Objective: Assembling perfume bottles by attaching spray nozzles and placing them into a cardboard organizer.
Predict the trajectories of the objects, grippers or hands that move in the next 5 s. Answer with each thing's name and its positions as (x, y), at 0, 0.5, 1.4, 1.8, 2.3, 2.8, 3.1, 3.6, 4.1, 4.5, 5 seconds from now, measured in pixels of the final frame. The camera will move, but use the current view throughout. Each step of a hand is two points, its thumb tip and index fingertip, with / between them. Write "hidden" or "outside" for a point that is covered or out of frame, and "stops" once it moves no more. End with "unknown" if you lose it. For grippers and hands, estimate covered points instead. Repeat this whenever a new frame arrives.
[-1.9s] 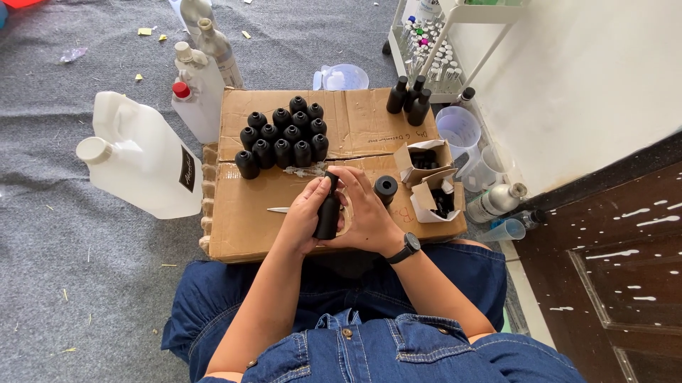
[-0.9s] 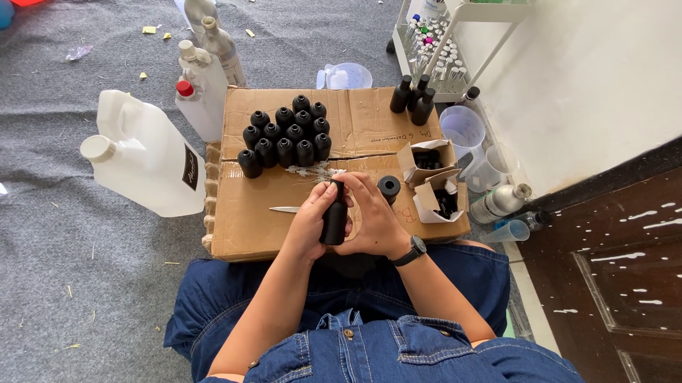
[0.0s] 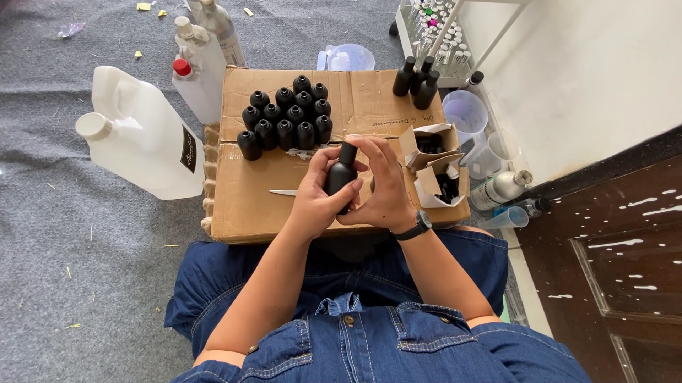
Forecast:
left hand: (357, 182)/(344, 149) (356, 184)/(343, 155) (340, 180)/(337, 166) (343, 179)/(333, 154) (341, 182)/(325, 152) (339, 179)/(328, 154) (340, 181)/(327, 155) (339, 179)/(328, 149) (337, 179)/(322, 151) (336, 177)/(314, 148) (336, 182)/(316, 150)
right hand: (338, 202)/(349, 141) (335, 203)/(346, 144) (333, 211)/(341, 160) (344, 205)/(350, 166) (355, 194)/(355, 162) (366, 184)/(367, 158) (362, 190)/(366, 159) (370, 183)/(371, 157) (364, 187)/(375, 148) (368, 181)/(372, 152) (360, 192)/(373, 156)

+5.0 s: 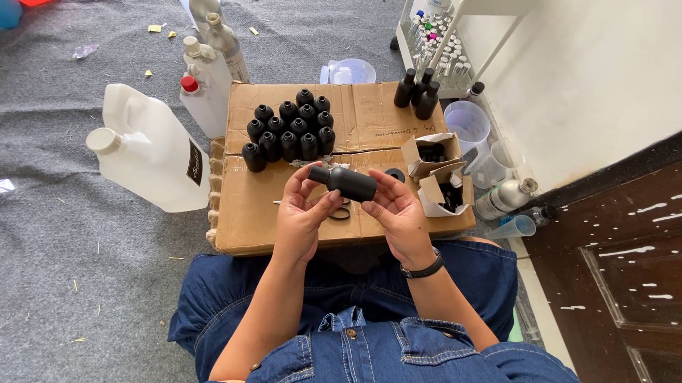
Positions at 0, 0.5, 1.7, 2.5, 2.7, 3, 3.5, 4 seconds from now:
left hand: (337, 195)/(317, 164) (335, 195)/(316, 169) (338, 192)/(321, 159) (337, 191)/(322, 164) (338, 193)/(321, 161) (335, 194)/(325, 173) (335, 192)/(328, 169) (338, 191)/(332, 175)

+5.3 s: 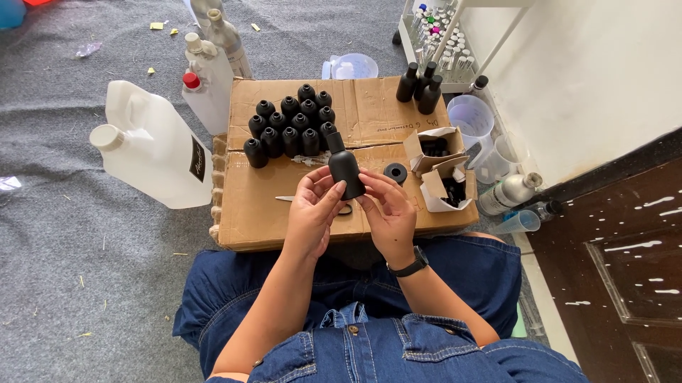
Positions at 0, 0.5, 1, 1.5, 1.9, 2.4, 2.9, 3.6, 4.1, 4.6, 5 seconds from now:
black perfume bottle with cap: (342, 168) (342, 168) (343, 167) (343, 170) (343, 169) (340, 173) (340, 173) (338, 173) (338, 172) (330, 174) (338, 185)
left hand: (342, 185)/(331, 167) (340, 186)/(334, 166) (341, 186)/(336, 167) (340, 186)/(342, 168) (336, 187)/(337, 167) (336, 188)/(344, 173) (325, 183)/(336, 173) (329, 186)/(333, 172) (333, 185)/(335, 169) (334, 192)/(327, 166) (335, 198)/(322, 174)
right hand: (355, 194)/(360, 172) (349, 194)/(354, 171) (346, 194)/(354, 168) (338, 199)/(353, 166) (337, 199)/(356, 162) (333, 203)/(352, 163) (335, 205)/(357, 162) (339, 204)/(354, 169) (338, 203)/(349, 170) (349, 201)/(353, 165) (366, 181)/(366, 157)

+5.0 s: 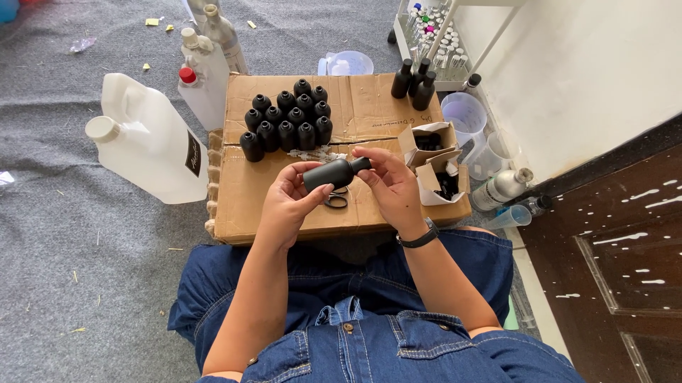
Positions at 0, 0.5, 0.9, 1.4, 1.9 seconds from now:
black perfume bottle with cap: (334, 174) (339, 184) (347, 206) (356, 228) (362, 230)
left hand: (331, 188)/(318, 165) (332, 195)/(319, 170) (335, 211)/(326, 192) (345, 234)/(334, 209) (354, 250)/(341, 214)
right hand: (361, 171)/(361, 147) (364, 184)/(366, 168) (374, 208)/(375, 188) (387, 232)/(388, 207) (394, 231)/(393, 209)

